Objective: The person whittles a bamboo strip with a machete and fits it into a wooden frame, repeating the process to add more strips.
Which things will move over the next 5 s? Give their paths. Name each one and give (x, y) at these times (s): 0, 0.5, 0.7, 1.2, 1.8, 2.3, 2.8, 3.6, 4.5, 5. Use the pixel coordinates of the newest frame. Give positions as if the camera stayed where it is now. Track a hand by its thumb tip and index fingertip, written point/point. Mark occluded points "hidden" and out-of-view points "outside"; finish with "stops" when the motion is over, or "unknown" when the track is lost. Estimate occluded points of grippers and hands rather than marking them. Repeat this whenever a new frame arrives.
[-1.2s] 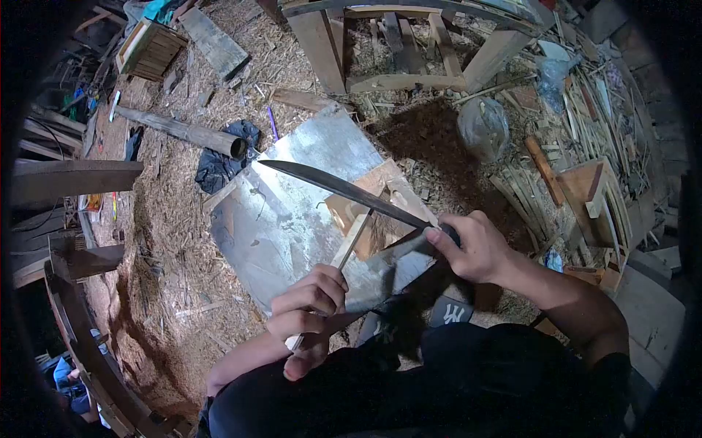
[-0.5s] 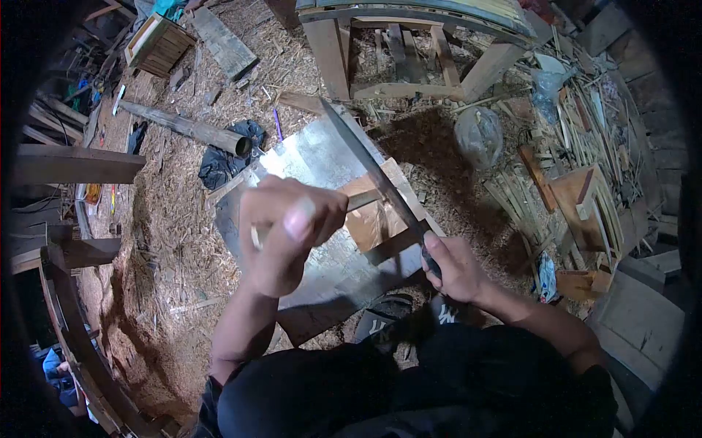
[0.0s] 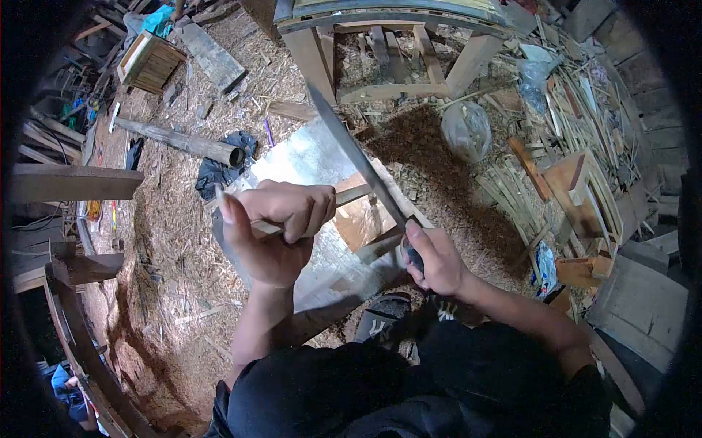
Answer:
machete with dark handle: (369, 175) (376, 169) (373, 186) (371, 185) (385, 145) (389, 194) (386, 200) (388, 204) (379, 202) (402, 197)
thin bamboo strip: (338, 199) (339, 207) (340, 209) (333, 210) (330, 211) (334, 211) (335, 212) stops
left hand: (200, 196)/(277, 236) (217, 239)/(277, 257) (230, 249)/(281, 263) (230, 252)/(273, 262) (231, 247)/(273, 260) (234, 241)/(277, 261) (238, 238)/(283, 261) (244, 239)/(284, 261) stops
right hand: (411, 221)/(410, 259) (430, 224)/(418, 256) (414, 227)/(417, 262) (413, 229)/(416, 265) (429, 232)/(428, 265) (420, 239)/(427, 271) (427, 242)/(439, 273) (426, 246)/(437, 271) (427, 249)/(442, 274) (439, 246)/(448, 272)

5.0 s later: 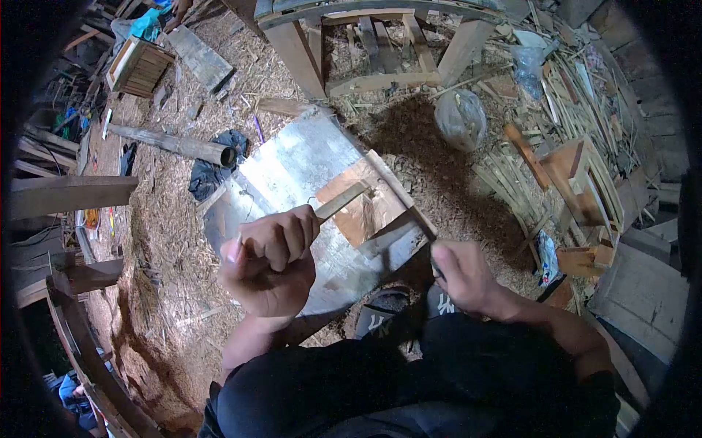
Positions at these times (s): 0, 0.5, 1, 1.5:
machete with dark handle: (393, 191) (373, 198) (380, 200) (387, 201)

